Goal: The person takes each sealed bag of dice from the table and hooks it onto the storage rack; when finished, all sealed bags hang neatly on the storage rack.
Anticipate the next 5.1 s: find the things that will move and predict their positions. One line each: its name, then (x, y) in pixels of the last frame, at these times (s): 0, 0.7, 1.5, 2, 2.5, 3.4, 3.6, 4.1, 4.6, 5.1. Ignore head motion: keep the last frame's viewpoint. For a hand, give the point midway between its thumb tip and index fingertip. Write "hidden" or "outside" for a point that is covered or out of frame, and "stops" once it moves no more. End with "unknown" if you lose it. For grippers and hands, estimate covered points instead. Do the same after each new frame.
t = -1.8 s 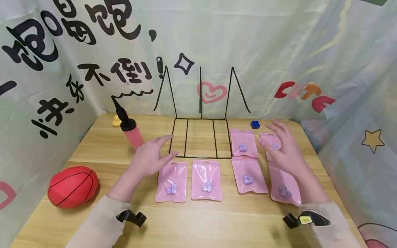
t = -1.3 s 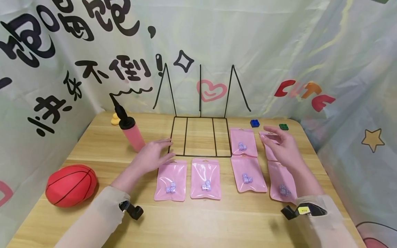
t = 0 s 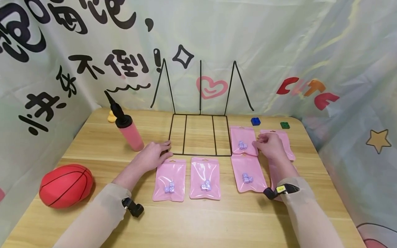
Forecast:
pink sealed bag of dice: (243, 140) (244, 139) (245, 131) (241, 136) (248, 128) (241, 106) (240, 102) (239, 99) stops
right hand: (260, 140) (259, 140) (262, 136) (259, 141) (263, 134) (255, 113) (253, 108) (254, 104) (273, 118) (287, 135)

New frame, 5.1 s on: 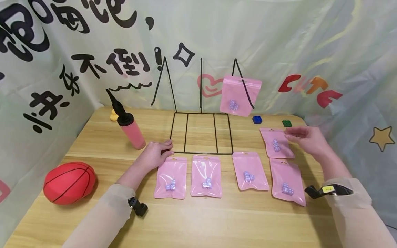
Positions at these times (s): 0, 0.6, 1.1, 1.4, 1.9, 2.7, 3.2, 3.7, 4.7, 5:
pink sealed bag of dice: (277, 143) (277, 143) (275, 144) (276, 142) (275, 140) (265, 135) (255, 130) (252, 125) (243, 113) (243, 109)
right hand: (289, 133) (294, 142) (291, 141) (291, 141) (290, 139) (280, 135) (270, 129) (266, 123) (258, 114) (256, 110)

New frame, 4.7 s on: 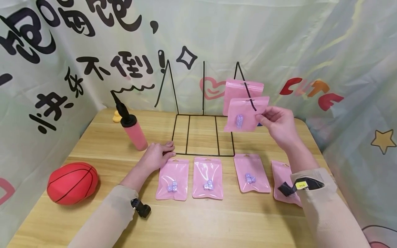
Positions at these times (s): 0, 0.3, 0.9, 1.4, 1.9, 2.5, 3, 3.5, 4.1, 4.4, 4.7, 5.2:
pink sealed bag of dice: (283, 179) (283, 179) (283, 179) (283, 179) (283, 179) (283, 179) (288, 183) (288, 181) (291, 173) (292, 163) (290, 155) (274, 146)
right hand: (260, 116) (258, 112) (264, 115) (284, 137) (301, 155) (313, 177) (307, 180) (307, 180) (311, 174) (313, 167) (310, 159) (292, 149)

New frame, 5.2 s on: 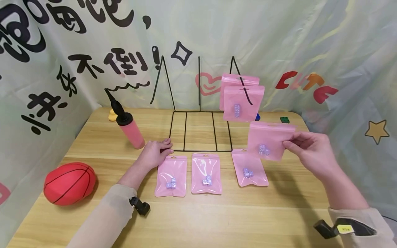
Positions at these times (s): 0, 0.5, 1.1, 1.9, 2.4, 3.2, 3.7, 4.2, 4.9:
pink sealed bag of dice: (270, 141) (250, 135) (227, 128) (203, 122) (200, 120) (199, 109) (200, 102) stops
right hand: (288, 143) (268, 135) (245, 130) (222, 122) (218, 120) (217, 109) (217, 101) (217, 99) (218, 105)

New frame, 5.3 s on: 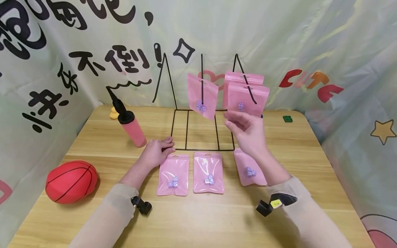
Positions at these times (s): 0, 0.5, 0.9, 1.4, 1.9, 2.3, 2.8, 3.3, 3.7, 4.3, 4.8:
pink sealed bag of dice: (249, 169) (249, 169) (249, 169) (249, 169) (252, 167) (252, 166) (254, 167) (260, 160) (258, 152) (243, 140) (225, 133)
right hand: (229, 119) (250, 139) (264, 153) (271, 163) (267, 166) (266, 165) (270, 168) (275, 162) (272, 153) (259, 143) (244, 137)

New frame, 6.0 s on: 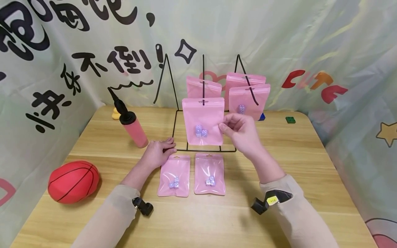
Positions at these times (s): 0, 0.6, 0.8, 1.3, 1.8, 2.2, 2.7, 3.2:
pink sealed bag of dice: (203, 121) (204, 114) (204, 113) (203, 110) (204, 107) stops
right hand: (223, 126) (222, 118) (222, 117) (221, 115) (222, 116) (225, 127) (233, 143) (234, 148)

